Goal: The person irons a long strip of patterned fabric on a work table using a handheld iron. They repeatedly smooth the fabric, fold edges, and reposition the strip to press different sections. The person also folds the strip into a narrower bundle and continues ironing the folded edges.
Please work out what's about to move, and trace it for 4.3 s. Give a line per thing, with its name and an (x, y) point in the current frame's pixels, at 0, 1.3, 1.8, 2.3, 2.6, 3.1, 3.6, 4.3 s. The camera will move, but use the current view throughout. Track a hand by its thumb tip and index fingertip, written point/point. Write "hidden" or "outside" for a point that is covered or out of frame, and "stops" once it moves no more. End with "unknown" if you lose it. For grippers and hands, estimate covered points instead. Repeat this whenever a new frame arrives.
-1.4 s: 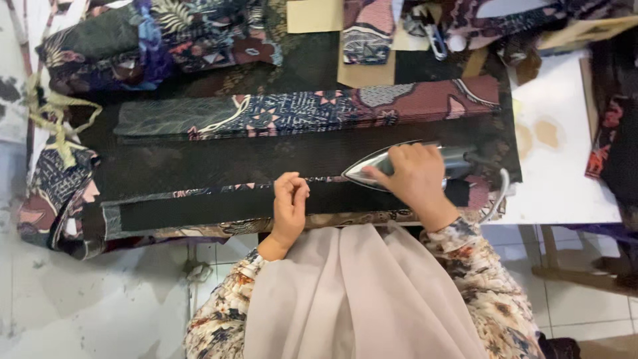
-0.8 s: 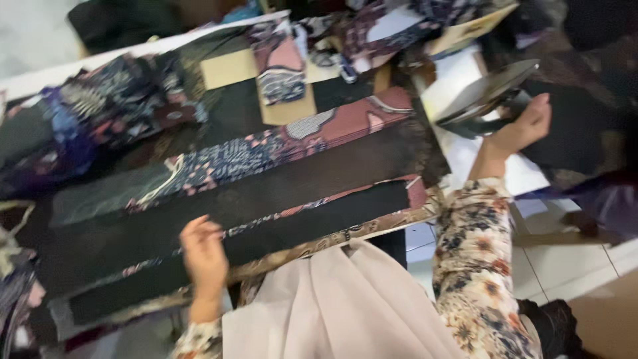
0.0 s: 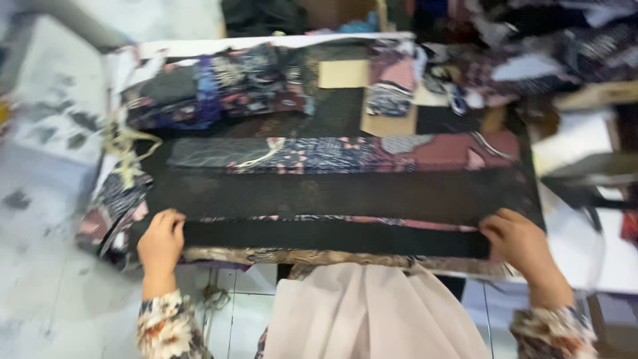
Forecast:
single black-lined batik strip: (334, 235) (333, 148) (328, 151) (330, 153) (329, 155) (321, 157) hidden hidden
stack of pressed batik strips: (344, 155) (344, 155) (327, 158) (330, 159) (329, 160) (320, 165) (331, 183) (363, 199)
left hand: (180, 219)/(181, 216) (163, 134)/(127, 126) (168, 153)/(145, 138) (168, 157)/(148, 142) (199, 170)/(204, 157) (197, 171)/(197, 166) (154, 179)/(155, 171) (259, 216)/(255, 205)
right hand: (485, 226)/(485, 220) (491, 155)/(492, 151) (493, 152)/(496, 148) (491, 154)/(494, 150) (468, 172)/(474, 160) (476, 162)/(476, 155) (529, 192)/(522, 183) (555, 216)/(553, 207)

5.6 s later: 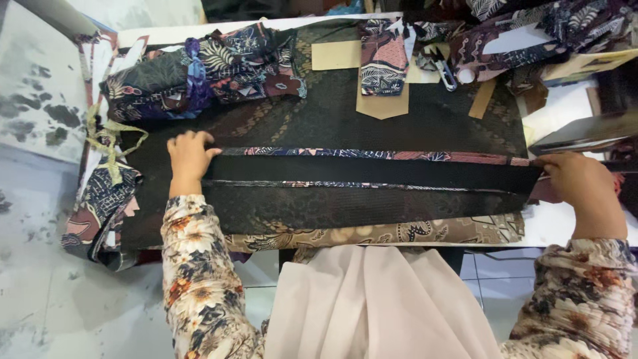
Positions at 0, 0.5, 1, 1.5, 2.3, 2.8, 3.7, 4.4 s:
stack of pressed batik strips: (359, 170) (378, 166) (274, 152) (260, 169) (268, 173) (289, 169) (350, 107) (359, 92)
left hand: (225, 148)/(214, 137) (373, 182)/(364, 144) (274, 154)/(259, 120) (186, 164)/(171, 159) (226, 170)/(225, 152) (229, 183)/(229, 171) (280, 102)/(274, 87) (208, 183)/(195, 175)
right hand: (545, 164)/(540, 158) (586, 143)/(584, 139) (341, 141)/(323, 100) (330, 167)/(329, 145) (334, 174)/(332, 164) (360, 172)/(357, 159) (436, 83)/(445, 64) (448, 135)/(460, 107)

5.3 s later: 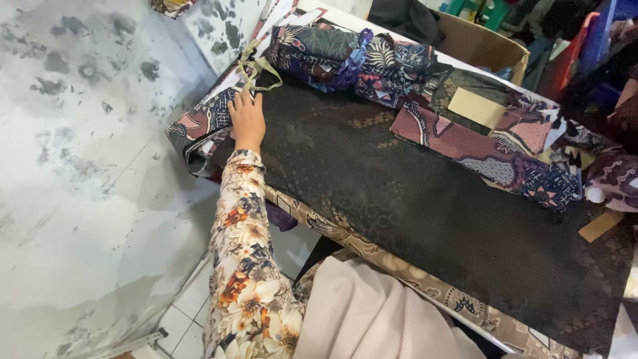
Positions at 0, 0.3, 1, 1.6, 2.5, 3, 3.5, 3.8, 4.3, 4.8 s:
bundle of black-lined batik strips: (207, 128) (203, 134) (264, 112) (509, 244) (426, 216) (394, 214) (466, 243) (469, 242) (447, 230) (439, 229)
left hand: (257, 107)/(257, 92) (220, 100)/(221, 87) (206, 31)/(216, 25) (437, 172)/(442, 156) (380, 160)/(368, 135) (342, 169)/(346, 158) (340, 179)/(354, 177) (315, 151)/(321, 141) (307, 155)/(301, 143) (277, 151)/(267, 130)

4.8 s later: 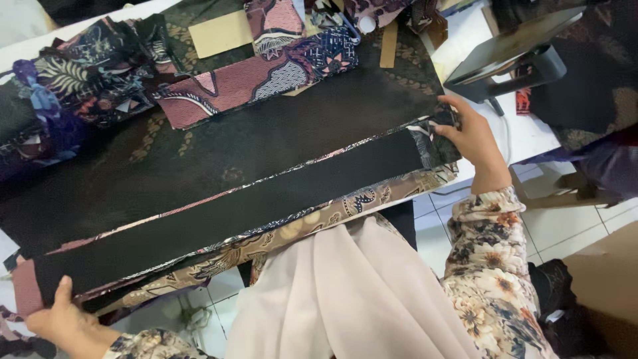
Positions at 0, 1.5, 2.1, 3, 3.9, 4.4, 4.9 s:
bundle of black-lined batik strips: (239, 217) (287, 195) (266, 203) (292, 198) (253, 208) (253, 203) (261, 201)
left hand: (72, 277)/(36, 274) (90, 219)/(65, 219) (128, 260)/(106, 251) (134, 273)/(106, 249) (279, 170)/(274, 159) (369, 146)/(373, 138) (369, 155)/(376, 139)
right hand: (435, 132)/(440, 101) (441, 125)/(450, 123) (433, 128)/(438, 121) (432, 119)/(442, 116) (432, 120)/(435, 113) (444, 124)/(443, 121) (446, 127)/(438, 116)

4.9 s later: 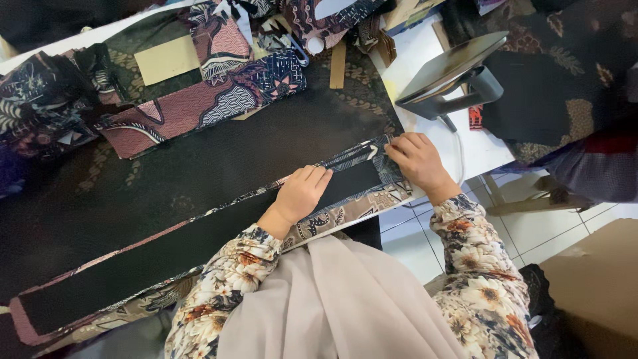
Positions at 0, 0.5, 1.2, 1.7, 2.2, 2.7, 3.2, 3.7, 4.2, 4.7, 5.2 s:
gray and silver electric iron: (452, 77) (452, 77) (443, 108) (391, 145) (374, 152) (340, 165) (341, 166) (317, 178) (286, 191) (281, 195) (226, 219)
bundle of black-lined batik strips: (214, 241) (216, 238) (215, 235) (206, 245) (206, 242) (199, 243) (216, 240) (204, 248) (201, 251) (180, 260) (159, 273)
left hand: (324, 186)/(329, 171) (349, 179)/(370, 154) (354, 174)/(376, 149) (322, 199)/(330, 177) (267, 210)/(273, 197) (259, 213)/(264, 200) (212, 232)/(219, 220) (212, 236)/(218, 222) (147, 256)/(152, 247) (141, 274)/(144, 260) (81, 296)/(77, 286)
right hand: (395, 156)/(387, 146) (403, 155)/(392, 146) (436, 103)/(459, 102) (363, 150)/(385, 142) (336, 161)/(362, 155) (297, 177)/(319, 169) (313, 188)/(325, 164) (283, 201)/(297, 178) (248, 218)/(261, 195) (235, 226)/(245, 204) (166, 261)/(176, 236)

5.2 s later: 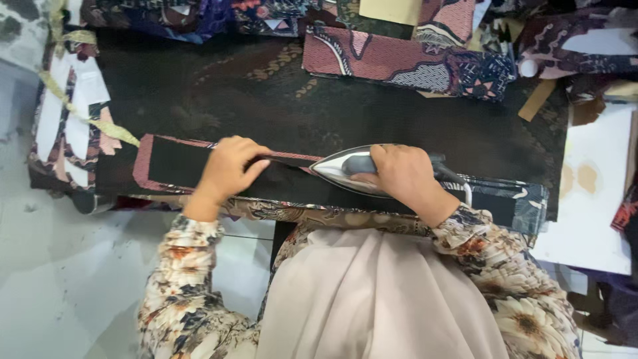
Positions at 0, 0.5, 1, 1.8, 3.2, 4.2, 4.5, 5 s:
gray and silver electric iron: (377, 171) (358, 173) (300, 167) (270, 164) (214, 157) (183, 157) (177, 160) (189, 158)
bundle of black-lined batik strips: (334, 184) (322, 186) (317, 187) (320, 187) (284, 188) (262, 185) (255, 188) (266, 187)
left hand: (267, 164)/(268, 154) (224, 174)/(233, 163) (213, 170)/(221, 160) (164, 168)/(172, 158) (119, 172)/(123, 163) (107, 179)/(109, 164) (105, 175)/(96, 164) (118, 174)/(123, 164)
right hand: (354, 178)/(378, 162) (338, 181)/(363, 164) (279, 175)/(303, 155) (244, 170)/(267, 151) (190, 162)/(213, 142) (152, 166)/(178, 143) (144, 167)/(168, 144) (156, 168)/(179, 144)

